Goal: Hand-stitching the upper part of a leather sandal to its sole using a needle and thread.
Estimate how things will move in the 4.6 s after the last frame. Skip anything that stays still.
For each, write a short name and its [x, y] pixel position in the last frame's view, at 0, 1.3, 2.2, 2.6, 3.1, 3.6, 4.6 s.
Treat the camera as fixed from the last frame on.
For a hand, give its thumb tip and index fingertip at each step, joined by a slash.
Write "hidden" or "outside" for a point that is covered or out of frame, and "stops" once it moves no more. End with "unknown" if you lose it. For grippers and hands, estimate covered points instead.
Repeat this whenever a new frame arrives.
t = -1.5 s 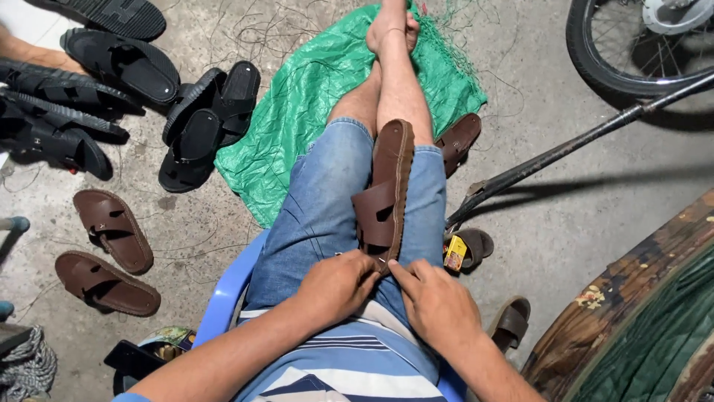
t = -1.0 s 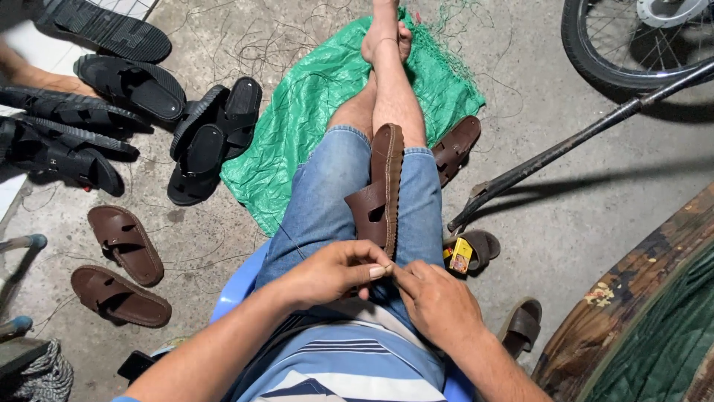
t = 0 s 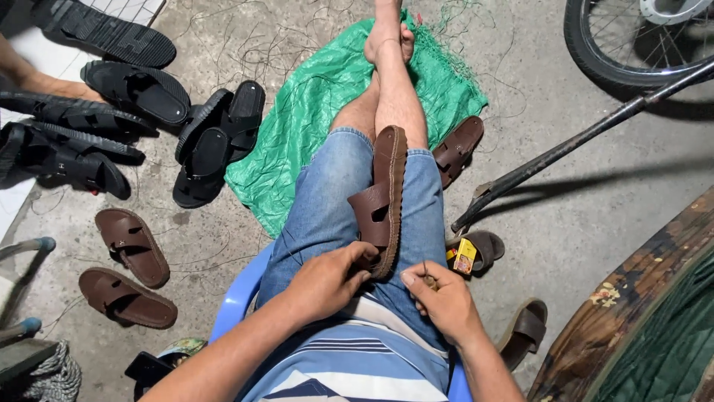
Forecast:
small stitching awl: [428, 279] [415, 269] [429, 292] [406, 259] [392, 260] stops
left hand: [367, 275]/[376, 255] [357, 277]/[357, 279] [385, 286]/[391, 262] [224, 201]/[215, 198] [380, 270]/[373, 261] [388, 268]/[389, 265] [368, 275]/[371, 277]
right hand: [409, 275]/[406, 280] [406, 273]/[405, 251] [407, 290]/[402, 288] [428, 280]/[411, 255] [421, 280]/[395, 259] stops

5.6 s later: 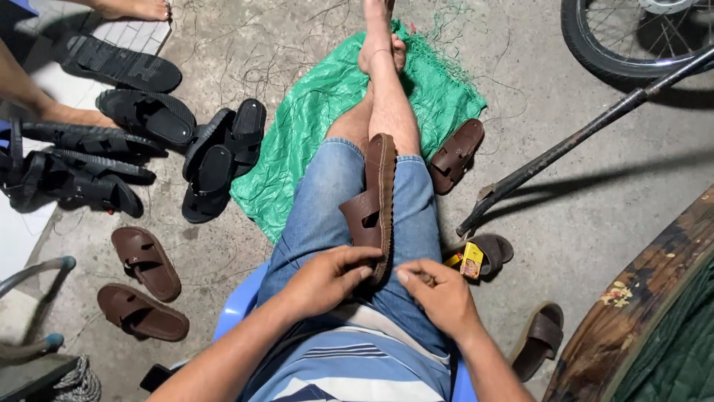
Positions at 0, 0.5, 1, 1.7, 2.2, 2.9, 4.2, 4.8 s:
small stitching awl: [425, 278] [385, 280] [393, 282] [403, 284] [396, 274] [385, 261] [383, 260] hidden
left hand: [366, 270]/[382, 254] [366, 278]/[359, 259] [355, 269]/[359, 265] [367, 271]/[372, 272] [325, 250]/[335, 248] [371, 275]/[370, 263] [382, 271]/[382, 266] [377, 269]/[382, 268]
right hand: [399, 276]/[395, 273] [375, 278]/[365, 264] [504, 244]/[511, 231] [395, 278]/[384, 269] [410, 274]/[398, 239] [415, 279]/[389, 264] [406, 281]/[388, 263] [409, 281]/[388, 259]

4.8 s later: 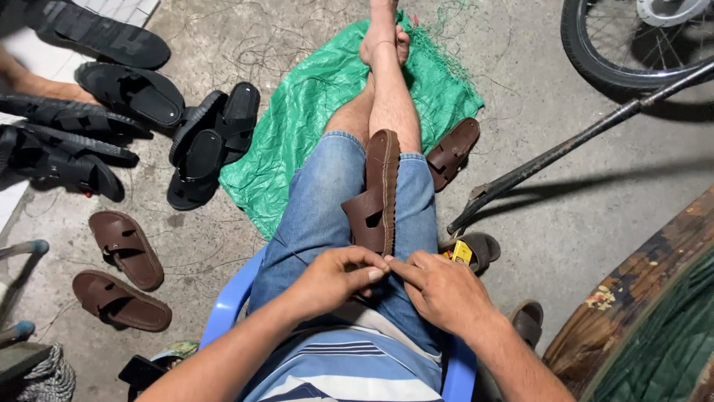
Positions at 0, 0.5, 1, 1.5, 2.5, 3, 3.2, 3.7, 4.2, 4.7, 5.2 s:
brown leather sandal: [375, 198] [376, 204] [372, 207] [376, 202] [363, 217] [374, 208] [374, 207] [373, 214] [374, 211] [373, 207] [375, 203]
small stitching awl: hidden hidden [424, 268] [412, 286] [502, 261] [411, 266] [418, 263] [416, 278] [402, 267] [387, 256] [387, 259]
left hand: [378, 271]/[382, 269] [372, 264]/[399, 246] [366, 262]/[389, 245] [382, 270]/[393, 248] [345, 268]/[350, 265] [355, 285]/[358, 286] [344, 290]/[357, 300] [367, 273]/[369, 263] [191, 194]/[185, 196] [370, 271]/[369, 260] [380, 268]/[382, 262]
right hand: [408, 283]/[387, 260] [425, 291]/[403, 259] [400, 264]/[400, 269] [386, 283]/[393, 294] [531, 219]/[530, 227] [401, 264]/[397, 250] [400, 265]/[393, 259] [393, 273]/[390, 272] [424, 269]/[406, 247] [417, 274]/[392, 260] [417, 276]/[390, 262]

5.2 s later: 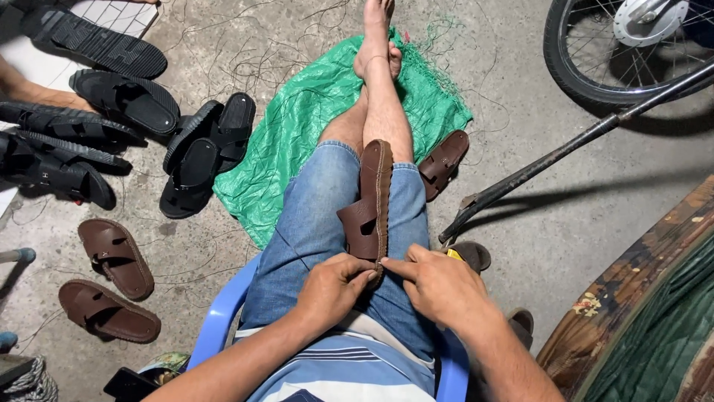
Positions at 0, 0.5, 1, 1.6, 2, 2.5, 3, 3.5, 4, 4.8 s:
small stitching awl: [380, 262] [378, 262] [380, 259] [394, 265] [403, 268] [415, 273] [441, 269] [401, 265] [407, 273] [432, 239]
left hand: [373, 272]/[375, 266] [373, 268]/[376, 263] [354, 276]/[359, 274] [373, 273]/[382, 253] [367, 256]/[381, 239] [354, 279]/[357, 257] [354, 254]/[354, 260] [350, 273]/[353, 270] [364, 272]/[356, 263] [210, 217]/[226, 205]
right hand: [410, 279]/[384, 266] [400, 273]/[382, 262] [400, 274]/[383, 263] [400, 280]/[383, 264] [408, 286]/[403, 257] [394, 272]/[392, 272] [433, 233]/[440, 229] [393, 267]/[390, 251] [387, 269]/[382, 264] [434, 249]/[419, 223]

